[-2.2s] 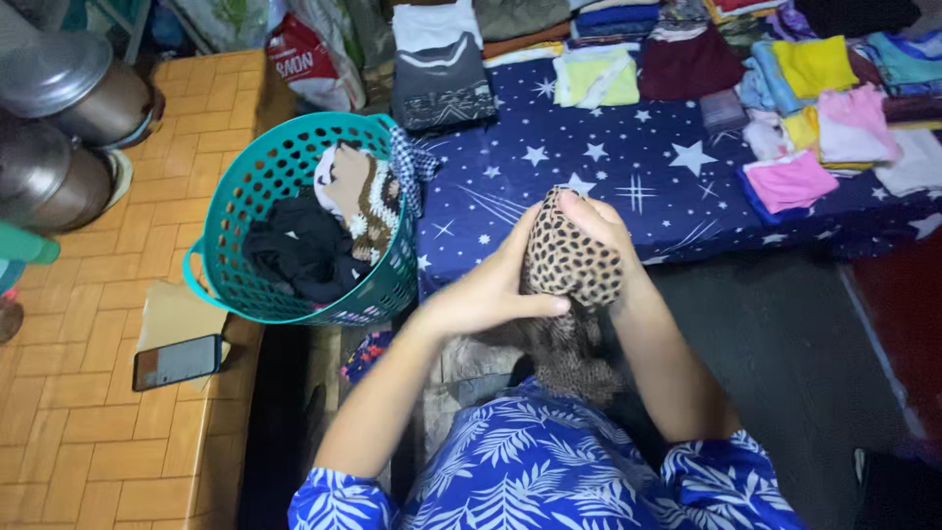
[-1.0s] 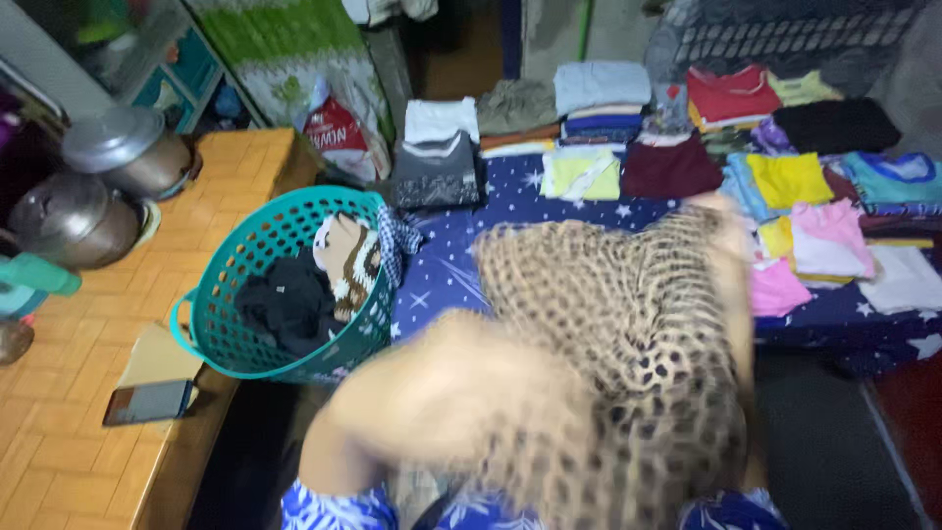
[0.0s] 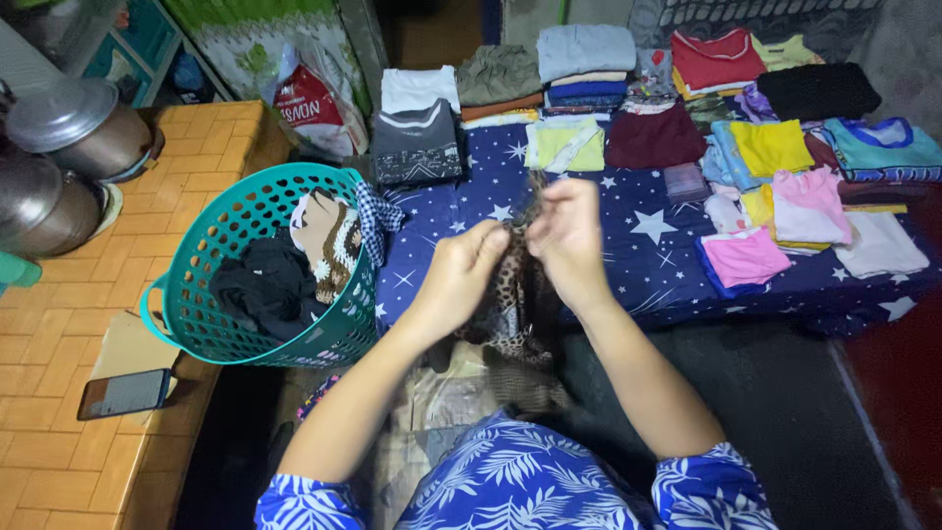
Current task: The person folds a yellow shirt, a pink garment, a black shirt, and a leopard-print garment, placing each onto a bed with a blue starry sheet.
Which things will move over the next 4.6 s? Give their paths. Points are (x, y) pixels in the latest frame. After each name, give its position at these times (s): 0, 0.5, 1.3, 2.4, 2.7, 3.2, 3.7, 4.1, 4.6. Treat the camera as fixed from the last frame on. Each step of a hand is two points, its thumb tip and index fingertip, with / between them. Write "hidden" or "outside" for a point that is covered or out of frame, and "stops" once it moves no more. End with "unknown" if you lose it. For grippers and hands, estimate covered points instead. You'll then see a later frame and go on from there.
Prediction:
leopard-print long-sleeved top: (518, 309) (478, 280) (478, 250) (542, 398) (526, 318) (513, 276) (570, 290) (584, 219) (500, 295)
left hand: (502, 237)/(503, 241) (406, 201)/(411, 226) (349, 238)/(348, 216) (377, 349)/(407, 342) (373, 294)/(397, 278) (410, 236)/(436, 190) (522, 275)/(517, 243) (497, 238)/(507, 203) (419, 349)/(401, 346)
right hand: (523, 228)/(546, 201) (548, 235)/(543, 221) (574, 181)/(567, 131) (603, 262)/(581, 249) (644, 214)/(626, 213) (617, 215)/(604, 202) (671, 249)/(654, 242) (626, 90)/(626, 52) (537, 278)/(540, 255)

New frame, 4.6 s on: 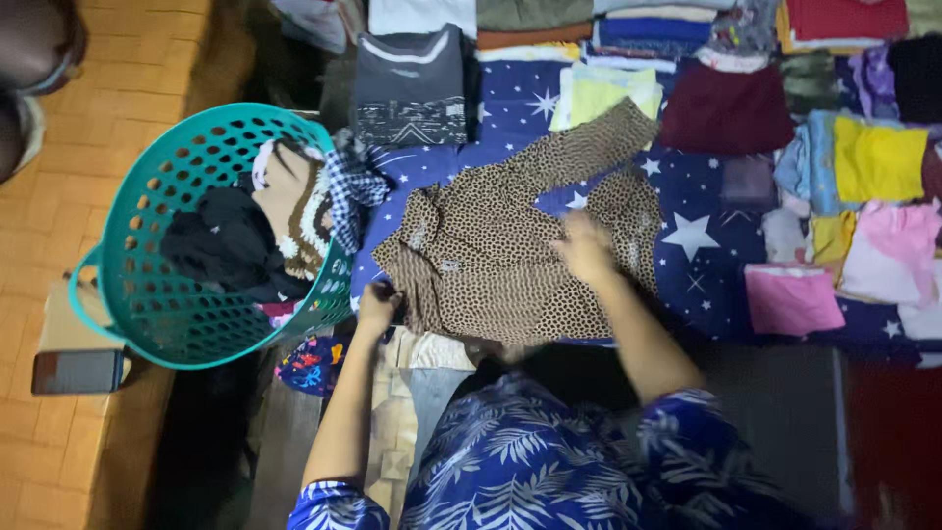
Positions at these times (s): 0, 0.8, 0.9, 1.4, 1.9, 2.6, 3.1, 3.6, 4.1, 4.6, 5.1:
leopard-print long-sleeved top: (508, 243) (552, 261) (557, 259) (556, 259) (559, 241) (571, 237) (576, 237) (556, 240) (572, 232) (745, 17) (662, 47)
left hand: (402, 291)/(383, 282) (443, 263)/(416, 229) (448, 262)/(422, 228) (501, 206)/(485, 177) (496, 138)/(496, 128) (485, 214)/(475, 200) (447, 217)/(432, 202) (428, 232)/(407, 219) (450, 141)/(449, 147) (507, 45)/(500, 45) (470, 42)/(473, 40)
right hand: (554, 243)/(566, 214) (730, 296)/(736, 298) (732, 302)/(738, 305) (661, 241)/(678, 238) (677, 228)/(670, 229) (695, 196)/(683, 205) (712, 181)/(701, 175) (671, 224)/(698, 218) (719, 207)/(700, 215) outside unknown

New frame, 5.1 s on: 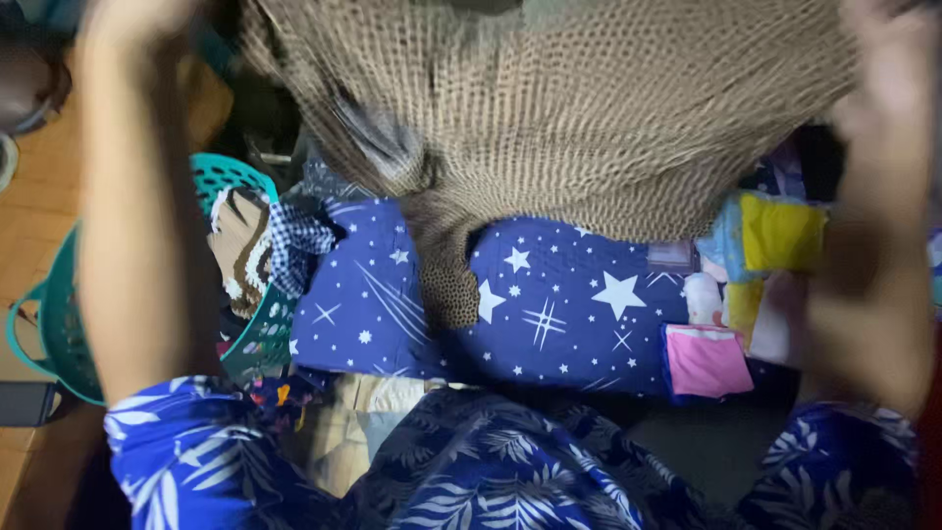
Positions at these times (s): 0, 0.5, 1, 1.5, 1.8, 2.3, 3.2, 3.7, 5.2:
leopard-print long-sleeved top: (545, 110) (467, 233) (462, 103) (495, 223) (484, 250) (481, 264) (461, 268) (468, 256) (502, 273)
left hand: (359, 99)/(364, 97) (400, 180)/(399, 189) (323, 62)/(332, 73) (344, 271)/(345, 275) (334, 288)/(329, 301) (351, 328)/(341, 334) (351, 313)/(335, 304) (345, 317)/(334, 315) (360, 325)/(357, 316)

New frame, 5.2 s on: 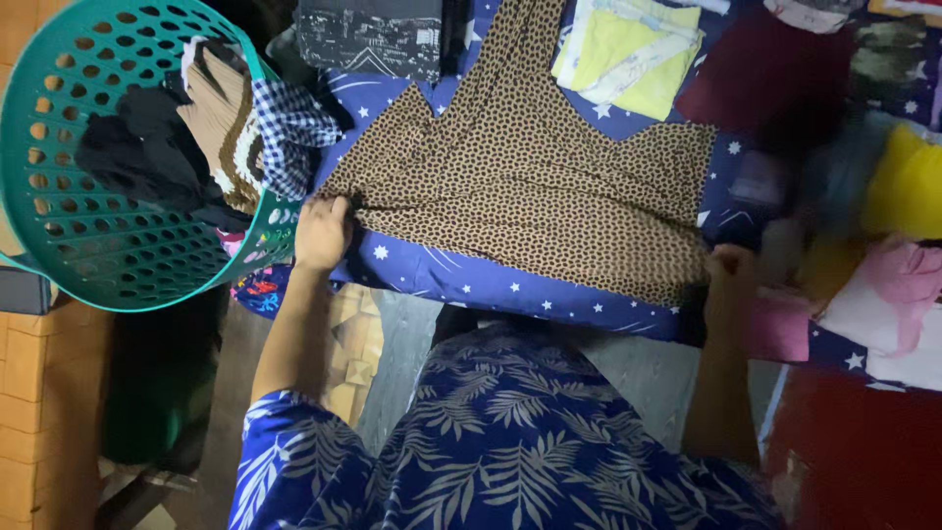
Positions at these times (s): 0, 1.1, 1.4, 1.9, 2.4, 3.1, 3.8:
leopard-print long-sleeved top: (523, 184) (510, 160) (519, 142) (500, 120) (456, 176) (428, 191) (470, 203)
left hand: (348, 220)/(345, 209) (337, 114)/(329, 119) outside outside (325, 206)/(330, 204) (378, 163)/(391, 133) (351, 141)/(352, 132)
right hand: (710, 257)/(716, 251) (694, 132)/(699, 122) (661, 138)/(662, 127) (646, 173)/(650, 163) (625, 211)/(626, 197) (558, 151)/(533, 171) (474, 252)/(467, 250)

